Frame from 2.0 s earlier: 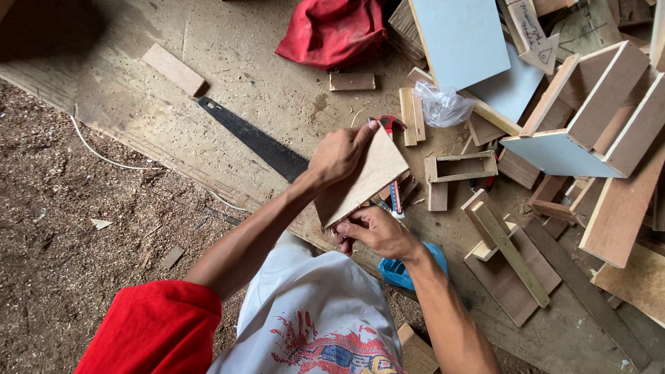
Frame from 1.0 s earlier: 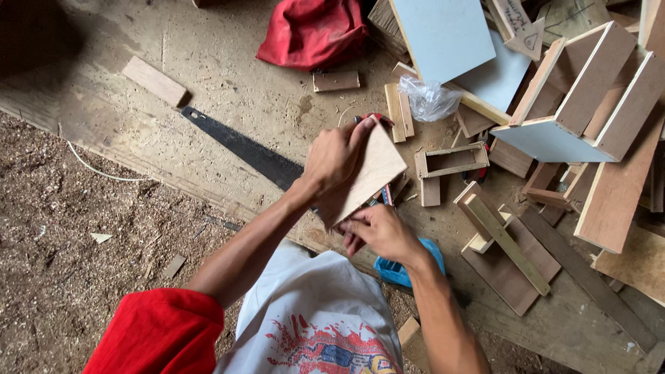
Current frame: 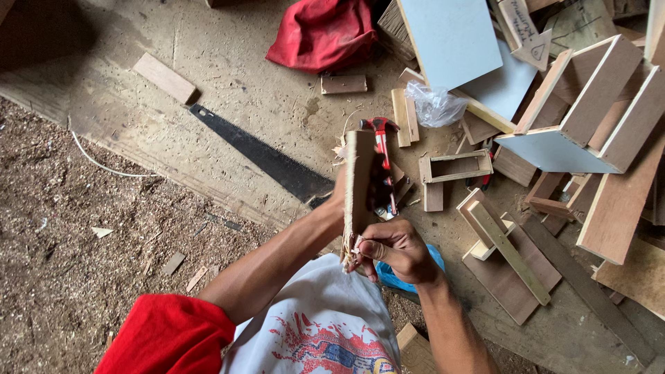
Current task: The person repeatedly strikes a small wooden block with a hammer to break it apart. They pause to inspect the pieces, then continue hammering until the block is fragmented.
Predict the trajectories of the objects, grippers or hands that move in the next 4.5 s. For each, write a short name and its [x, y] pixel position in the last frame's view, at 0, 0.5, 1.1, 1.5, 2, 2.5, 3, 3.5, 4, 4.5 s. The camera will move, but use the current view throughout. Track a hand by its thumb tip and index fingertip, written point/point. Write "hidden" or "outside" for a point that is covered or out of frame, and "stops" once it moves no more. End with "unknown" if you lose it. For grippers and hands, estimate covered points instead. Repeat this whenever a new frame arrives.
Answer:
small rectangular plywood block: [359, 192] [345, 180] [374, 182] [369, 193] [383, 198] [342, 145] [350, 146] [340, 188] [335, 162] [326, 135]
red claw hammer: [384, 158] [384, 158] [384, 158] [384, 158] [384, 158] [384, 158] [384, 158] [384, 158] [384, 158] [370, 147]
left hand: [376, 152]/[378, 170] [365, 128]/[362, 154] [399, 150]/[391, 171] [370, 132]/[394, 144] [378, 186]/[376, 172] [319, 125]/[333, 120] [339, 141]/[336, 126] [337, 192]/[322, 182] [325, 170]/[323, 166] [314, 149]/[311, 137]
right hand: [365, 243]/[362, 258] [371, 251]/[378, 267] [371, 252]/[367, 264] [352, 230]/[354, 233] [344, 224]/[345, 241] [430, 185]/[417, 197] [364, 199]/[374, 171] [359, 191]/[363, 180] [373, 187]/[381, 175] [363, 194]/[374, 197]

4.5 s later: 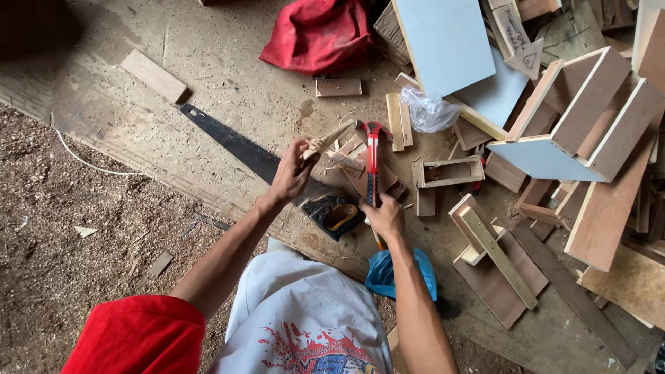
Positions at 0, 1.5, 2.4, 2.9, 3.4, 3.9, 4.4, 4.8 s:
small rectangular plywood block: [325, 143] [312, 144] [313, 147] [307, 139] [307, 139] [309, 133] stops
red claw hammer: [372, 162] [254, 156] [305, 170] [389, 187] [367, 143] [358, 143] [377, 136] [388, 142]
left hand: [313, 157]/[310, 145] [307, 151]/[310, 151] [310, 149]/[314, 146] [297, 137]/[299, 134] [302, 130]/[295, 136] stops
right hand: [360, 202]/[371, 205] [321, 203]/[332, 199] [333, 198]/[349, 201] [382, 216]/[385, 226] [361, 179]/[365, 184] [354, 171]/[353, 187] [372, 157]/[365, 174] [385, 159]/[379, 175]

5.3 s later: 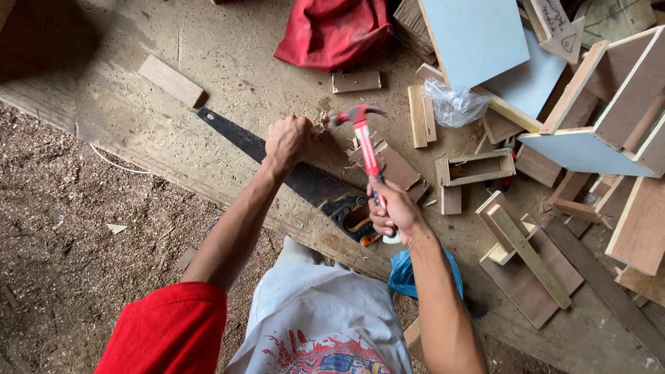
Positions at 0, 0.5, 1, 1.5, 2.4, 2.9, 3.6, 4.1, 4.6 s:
small rectangular plywood block: [311, 135] [312, 138] [356, 222] [371, 260] [375, 267] [373, 263] [385, 215] [391, 213] [384, 227]
red claw hammer: [370, 156] [397, 162] [431, 192] stops
left hand: [309, 128]/[305, 137] [319, 132]/[305, 142] [382, 207]/[386, 196] [392, 249]/[374, 243] [399, 267]/[391, 255] [397, 265]/[367, 256] [391, 217]/[385, 212] [393, 225]/[384, 219] [409, 214]/[404, 214]
right hand: [371, 180]/[367, 195] [390, 184]/[392, 198] [420, 201]/[437, 177] [404, 243]/[416, 239] [408, 258]/[408, 216] [409, 245]/[407, 233] [418, 223]/[416, 236] [412, 215]/[398, 225] [424, 274]/[423, 278]

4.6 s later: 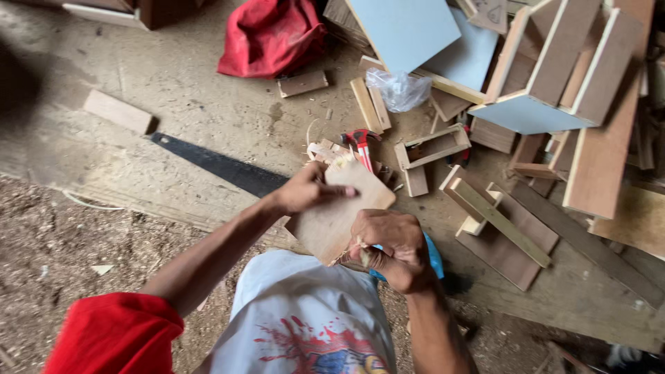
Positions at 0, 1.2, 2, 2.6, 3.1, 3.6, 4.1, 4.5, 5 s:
small rectangular plywood block: [338, 210] [322, 223] [320, 225] [327, 230] [325, 199] [331, 209] [336, 191] [338, 225] [335, 212]
left hand: [356, 192]/[355, 193] [341, 196]/[330, 203] [342, 198]/[345, 188] [351, 204]/[324, 209] [338, 190]/[331, 193] [337, 185]/[328, 183] [334, 200]/[329, 192] [347, 198]/[343, 198] [349, 197]/[341, 195]
right hand: [363, 240]/[371, 247] [337, 199]/[344, 194] [337, 179]/[335, 172] [346, 185]/[350, 181] [350, 181]/[355, 179] [390, 165]/[382, 177] [352, 187]/[356, 181] [358, 183]/[360, 190] [382, 173]/[380, 165]

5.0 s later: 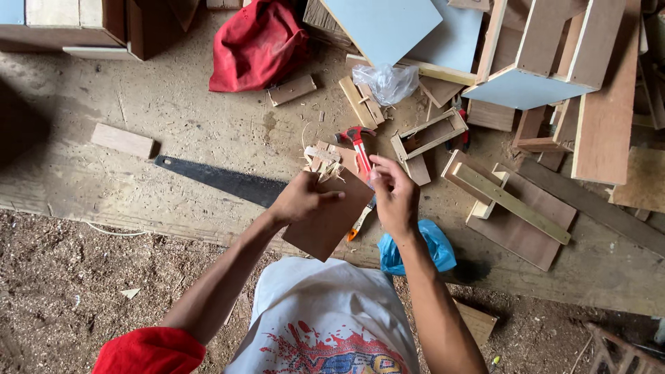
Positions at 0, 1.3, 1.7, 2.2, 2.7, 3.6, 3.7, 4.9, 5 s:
small rectangular plywood block: [329, 213] [270, 230] [296, 186] [297, 182] [289, 165] [273, 164] [268, 159] [266, 154] [261, 156]
red claw hammer: [364, 164] [364, 164] [364, 164] [364, 164] [364, 164] [352, 159] [355, 162] [313, 126] [285, 157]
left hand: [342, 196]/[335, 195] [284, 207]/[283, 201] [315, 182]/[322, 176] [303, 173]/[304, 172] [286, 167]/[296, 160] [273, 161]/[271, 158] [266, 154]/[261, 156] [251, 163]/[260, 145] [252, 164]/[261, 144]
right hand: [371, 170]/[369, 162] [453, 166]/[458, 167] [343, 195]/[341, 168] [319, 178]/[320, 172] [309, 168]/[307, 160] [344, 164]/[350, 151] [356, 177]/[366, 165] [306, 157]/[312, 161] [298, 166]/[301, 167]

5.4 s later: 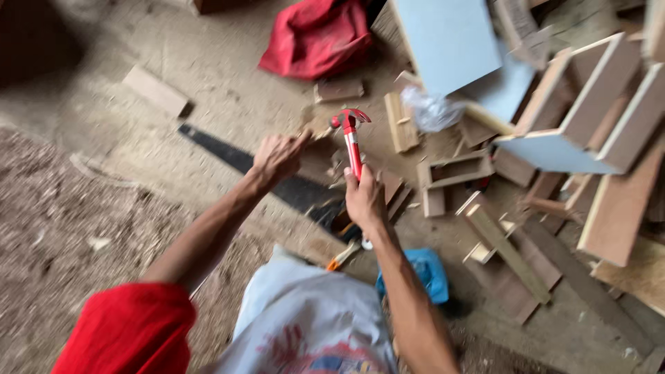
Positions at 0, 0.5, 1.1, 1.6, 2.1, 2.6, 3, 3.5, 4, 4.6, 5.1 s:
small rectangular plywood block: [306, 144] [314, 149] [315, 145] [307, 158] [308, 145] [307, 142] [308, 147] [307, 155] [300, 153] stops
red claw hammer: [353, 154] [416, 128] [365, 169] [366, 161] [379, 149] [407, 132] [395, 135] [352, 164] [369, 171] [350, 162] [347, 181]
left hand: [297, 157]/[310, 134] [302, 160]/[312, 144] [304, 151]/[311, 131] [302, 151]/[311, 124] [299, 142]/[303, 128] [297, 151]/[304, 129] [298, 151]/[302, 137] [295, 155]/[308, 133] [302, 157]/[310, 141] [304, 147]/[306, 124] [306, 147]/[305, 121]
right hand: [356, 168]/[359, 175] [380, 167]/[378, 167] [357, 175]/[359, 177] [362, 166]/[364, 171] [376, 172]/[371, 181] [383, 160]/[377, 171] [375, 159]/[370, 171] [349, 170]/[355, 173] [366, 177]/[376, 178] [347, 179]/[351, 179] [347, 188]/[356, 188]

